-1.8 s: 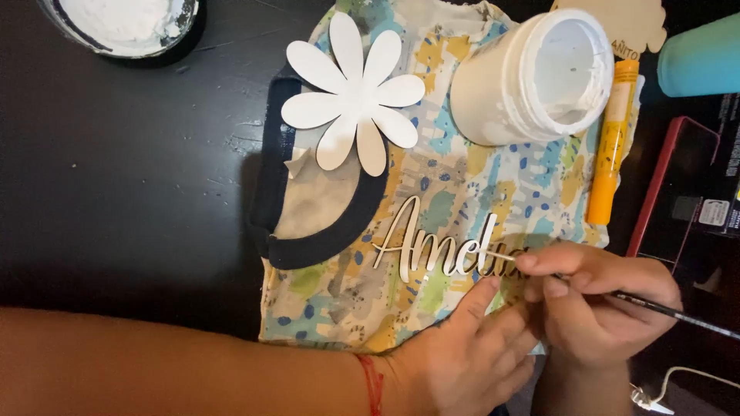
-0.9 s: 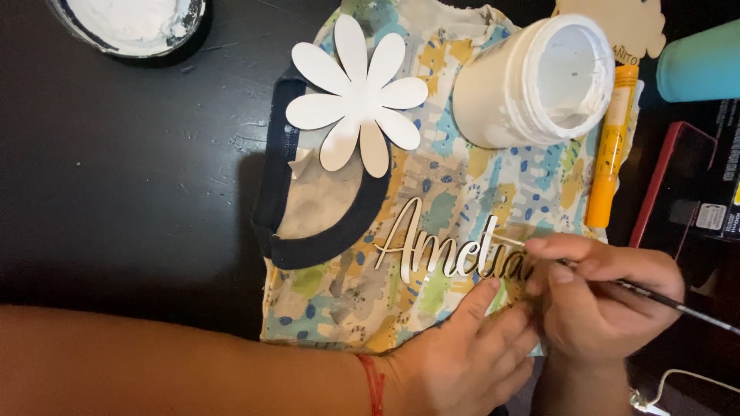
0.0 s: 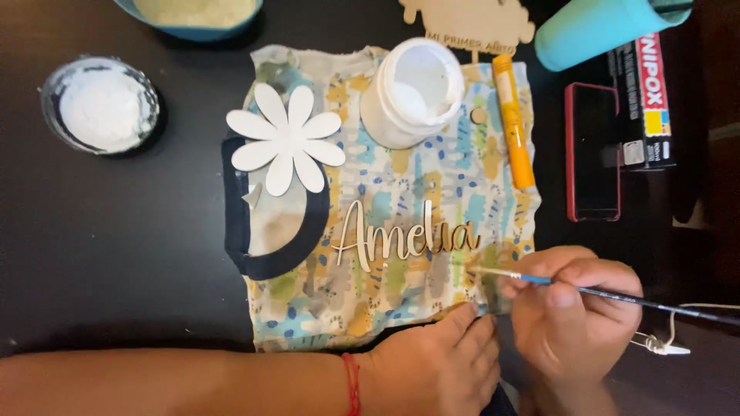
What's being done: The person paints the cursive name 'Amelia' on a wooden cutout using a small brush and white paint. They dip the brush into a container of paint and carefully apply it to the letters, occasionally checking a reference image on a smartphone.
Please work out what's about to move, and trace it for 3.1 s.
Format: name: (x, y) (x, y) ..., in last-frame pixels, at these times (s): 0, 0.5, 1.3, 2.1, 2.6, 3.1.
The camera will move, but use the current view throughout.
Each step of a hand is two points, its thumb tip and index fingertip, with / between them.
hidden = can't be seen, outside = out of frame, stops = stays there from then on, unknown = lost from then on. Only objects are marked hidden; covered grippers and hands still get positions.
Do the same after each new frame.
thin black and blue paintbrush: (604, 294) (631, 158) (564, 227) (551, 232) (546, 236) (536, 234)
left hand: (490, 382)/(500, 359) (484, 369)/(487, 358) (487, 373)/(495, 359) (480, 359)/(493, 335) (480, 368)/(492, 348) (483, 362)/(496, 343)
right hand: (555, 293)/(571, 280) (611, 156)/(578, 148) (517, 224)/(529, 224) (509, 238)/(541, 209) (511, 236)/(544, 196) (501, 238)/(519, 227)

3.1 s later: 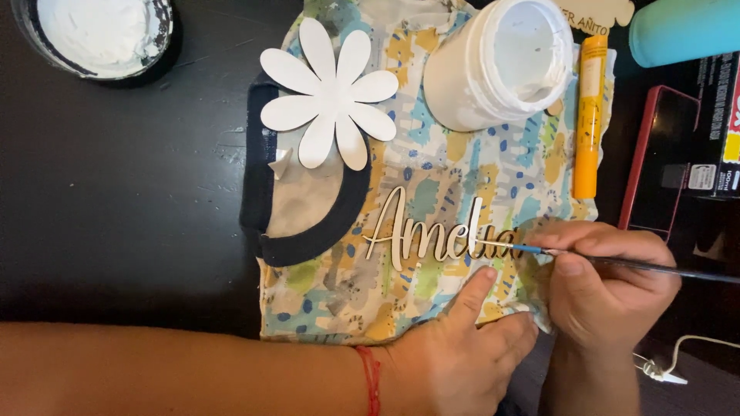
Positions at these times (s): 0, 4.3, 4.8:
thin black and blue paintbrush: (607, 261) (643, 82) outside
right hand: (562, 258)/(584, 248) (587, 73)/(600, 53) (694, 77)/(738, 68)

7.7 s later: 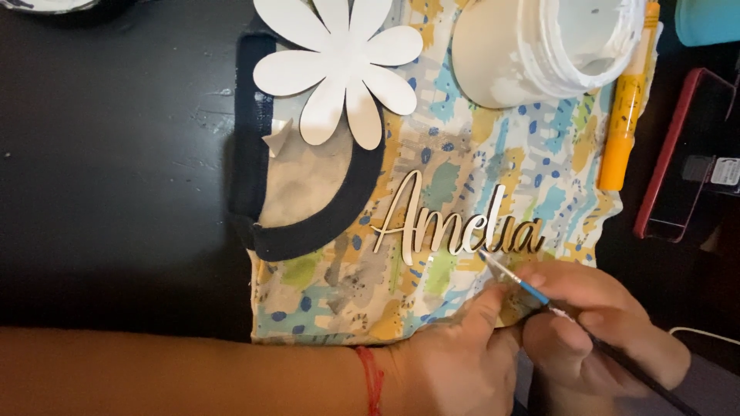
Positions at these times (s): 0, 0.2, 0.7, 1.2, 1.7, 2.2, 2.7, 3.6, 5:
thin black and blue paintbrush: (590, 337) (586, 335) (588, 337) (598, 329) (594, 338) (601, 333) (611, 321) (624, 304) (619, 305)
left hand: (493, 356)/(492, 351) (498, 350)/(495, 340) (485, 357)/(487, 361) (489, 359)/(496, 354) (493, 352)/(493, 347) (480, 367)/(486, 368) (476, 379)/(476, 379) (476, 361)/(480, 365) (477, 374)/(479, 374)
right hand: (559, 287)/(551, 299) (552, 341)/(574, 307) (562, 348)/(575, 311) (561, 326)/(600, 306) (554, 325)/(597, 321) (574, 329)/(603, 311) (588, 324)/(621, 307) (605, 304)/(624, 289) (589, 295)/(610, 284)

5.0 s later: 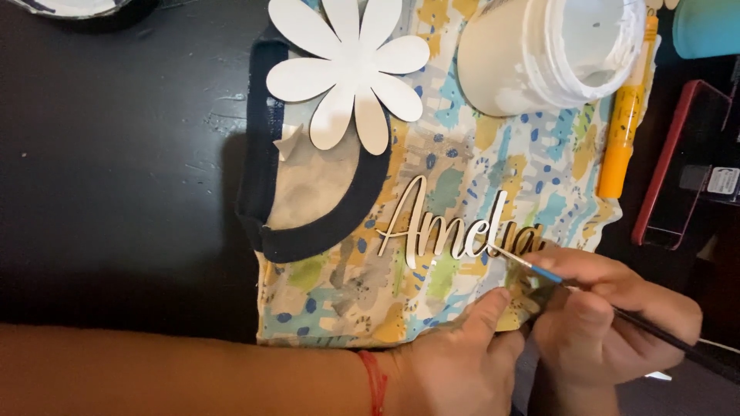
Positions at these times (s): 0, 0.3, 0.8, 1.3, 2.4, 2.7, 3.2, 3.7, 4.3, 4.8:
thin black and blue paintbrush: (615, 310) (619, 315) (619, 317) (619, 320) (615, 284) (617, 283) (620, 291) (620, 293) (621, 305) (620, 314)
left hand: (477, 379)/(478, 379) (479, 364)/(490, 369) (483, 375)/(479, 378) (484, 378)/(481, 378) (478, 366)/(481, 373) (483, 370)/(489, 371) (478, 374)/(480, 375) (470, 372)/(473, 375) (480, 370)/(482, 375) (478, 371)/(477, 378)
right hand: (587, 300)/(607, 289) (594, 304)/(610, 293) (594, 310)/(616, 295) (591, 315)/(621, 299) (561, 267)/(589, 267) (564, 261)/(589, 265) (578, 267)/(599, 277) (571, 264)/(590, 272) (573, 274)/(601, 284) (563, 292)/(601, 295)

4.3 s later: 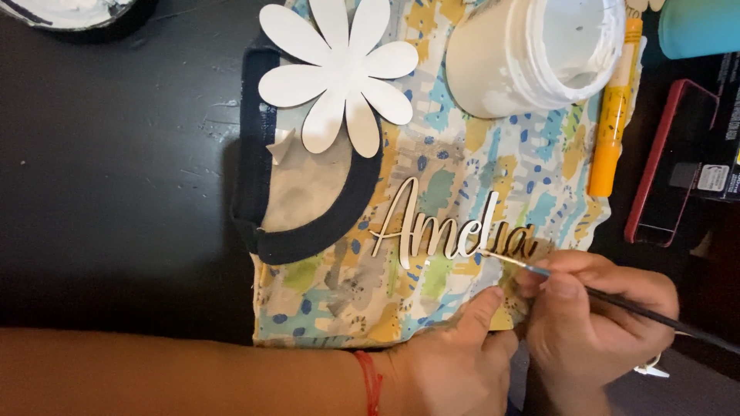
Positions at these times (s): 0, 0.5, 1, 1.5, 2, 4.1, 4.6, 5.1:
thin black and blue paintbrush: (610, 299) (609, 308) (604, 305) (607, 303) (612, 307) (693, 97) (696, 84) outside
right hand: (564, 270)/(591, 280) (554, 288)/(591, 291) (548, 284)/(575, 284) (554, 274)/(577, 283) (550, 277)/(574, 283) (606, 58)/(617, 60) (601, 52)/(607, 58) outside

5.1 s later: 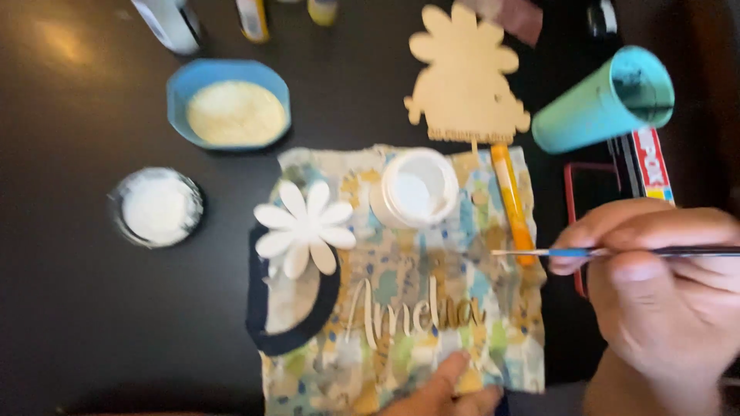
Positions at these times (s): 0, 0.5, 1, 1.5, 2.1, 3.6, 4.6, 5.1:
thin black and blue paintbrush: (630, 252) (561, 336) (536, 358) (535, 351) (525, 348) (526, 350) (522, 342) (524, 344)
left hand: outside/(502, 399) outside outside outside outside/(495, 403) outside (490, 412)/(510, 383) outside
right hand: (620, 263)/(619, 241) (507, 336)/(520, 319) (486, 344)/(495, 337) (486, 342)/(497, 335) (486, 342)/(501, 331) (483, 340)/(493, 332) (485, 334)/(503, 326) (485, 337)/(503, 330)

